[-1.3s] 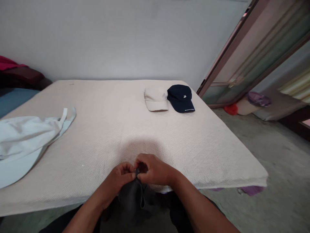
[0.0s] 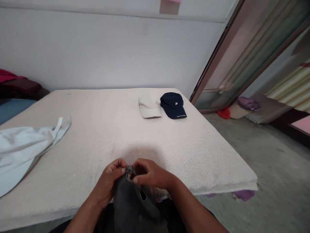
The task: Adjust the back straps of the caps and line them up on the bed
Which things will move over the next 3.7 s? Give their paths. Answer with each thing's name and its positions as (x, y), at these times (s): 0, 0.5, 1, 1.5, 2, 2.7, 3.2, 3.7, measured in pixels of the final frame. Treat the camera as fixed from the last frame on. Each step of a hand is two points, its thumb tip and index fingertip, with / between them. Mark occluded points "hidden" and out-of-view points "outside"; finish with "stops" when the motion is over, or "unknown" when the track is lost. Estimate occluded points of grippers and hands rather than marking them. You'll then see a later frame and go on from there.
gray Always cap: (136, 206) (133, 207) (132, 205) (135, 197) (131, 186) (114, 157) (101, 162) (114, 146)
left hand: (129, 168)/(125, 167) (124, 172)/(125, 167) (128, 171)/(123, 182) (123, 178)/(129, 179) (108, 179)/(114, 172) (81, 151)/(88, 144) (68, 158)/(66, 147) (84, 144)/(94, 139)
right hand: (134, 181)/(135, 175) (134, 166)/(138, 167) (131, 170)/(137, 170) (136, 152)/(141, 155) (144, 139)/(144, 142) (136, 148)/(133, 146) (130, 152)/(127, 153) (135, 147)/(132, 141)

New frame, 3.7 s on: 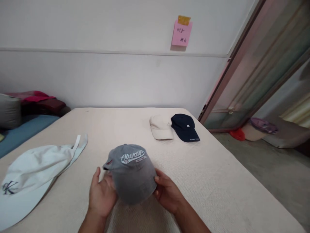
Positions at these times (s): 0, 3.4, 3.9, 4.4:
gray Always cap: (131, 172) (139, 128) stops
white CK cap: (30, 180) (39, 190) (92, 198) (142, 204)
left hand: (104, 169)/(114, 165) (100, 185)/(101, 182) (135, 184)/(141, 188) (125, 179)/(127, 173)
right hand: (155, 178)/(150, 169) (76, 176)/(72, 169) unknown

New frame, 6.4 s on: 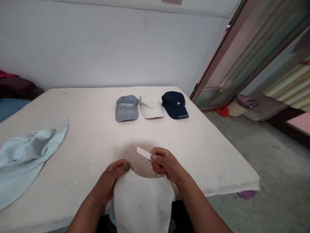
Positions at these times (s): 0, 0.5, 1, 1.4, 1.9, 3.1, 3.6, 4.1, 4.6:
white CK cap: (142, 203) (142, 205) (142, 209) (143, 212) (144, 213) (145, 214) (145, 216) stops
left hand: (129, 165)/(130, 169) (130, 168)/(128, 172) (133, 171)/(132, 177) (137, 175)/(136, 181) (138, 176)/(138, 179) (139, 178)/(135, 178) (140, 178)/(137, 179) (133, 185)/(141, 178) (140, 179)/(139, 181)
right hand: (153, 155)/(156, 159) (149, 164)/(153, 167) (146, 169)/(145, 171) (144, 173)/(143, 175) (143, 173)/(144, 176) (148, 172)/(150, 174) (140, 177)/(146, 181) (140, 178)/(145, 180) (139, 176)/(144, 179)

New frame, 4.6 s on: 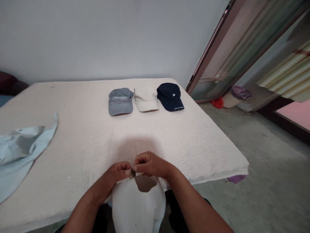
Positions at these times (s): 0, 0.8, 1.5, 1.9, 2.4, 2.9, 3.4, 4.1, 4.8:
white CK cap: (139, 206) (133, 192) (126, 174) (119, 162) (189, 123) (202, 130) (198, 134) stops
left hand: (133, 171)/(132, 173) (116, 158)/(117, 156) (106, 150)/(113, 144) (92, 148)/(92, 133) (127, 148)/(131, 142) (134, 149)/(136, 145) (131, 151)/(132, 147) (80, 162)/(75, 160) outside
right hand: (133, 169)/(138, 171) (141, 159)/(142, 164) (153, 141)/(147, 146) (158, 169)/(145, 155) (214, 134)/(211, 127) (225, 138)/(221, 133) (223, 139)/(223, 133) (127, 159)/(123, 160) (95, 174)/(91, 177)

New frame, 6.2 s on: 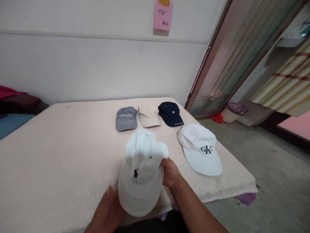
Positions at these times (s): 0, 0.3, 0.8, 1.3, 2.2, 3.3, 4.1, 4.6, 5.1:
pale blue polo cap: (142, 171) (146, 189) (135, 198) (124, 204) (131, 217) (128, 219) (130, 223) (131, 224) (132, 226)
left hand: (116, 183)/(126, 180) (114, 175)/(117, 173) (110, 202)/(110, 180) (96, 209)/(106, 195) (118, 197)/(125, 190) (128, 188)/(130, 190) (128, 189)/(129, 191) (131, 193)/(131, 197) (133, 194)/(133, 200)
right hand: (157, 162)/(152, 156) (156, 189)/(145, 177) (156, 193)/(145, 186) (154, 181)/(143, 176) (151, 176)/(144, 178) (143, 171)/(142, 178) (141, 188)/(143, 195) (139, 190)/(142, 195) (138, 193)/(140, 197)

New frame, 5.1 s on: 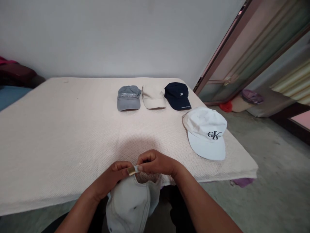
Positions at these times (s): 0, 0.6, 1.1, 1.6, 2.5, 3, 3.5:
left hand: (133, 169)/(133, 174) (133, 170)/(134, 175) (133, 168)/(134, 175) (134, 169)/(137, 175) (133, 172)/(135, 171) (135, 173)/(138, 171) (129, 163)/(135, 173)
right hand: (138, 170)/(140, 173) (136, 172)/(138, 174) (137, 170)/(136, 170) (136, 168)/(132, 165) (138, 171)/(140, 171) stops

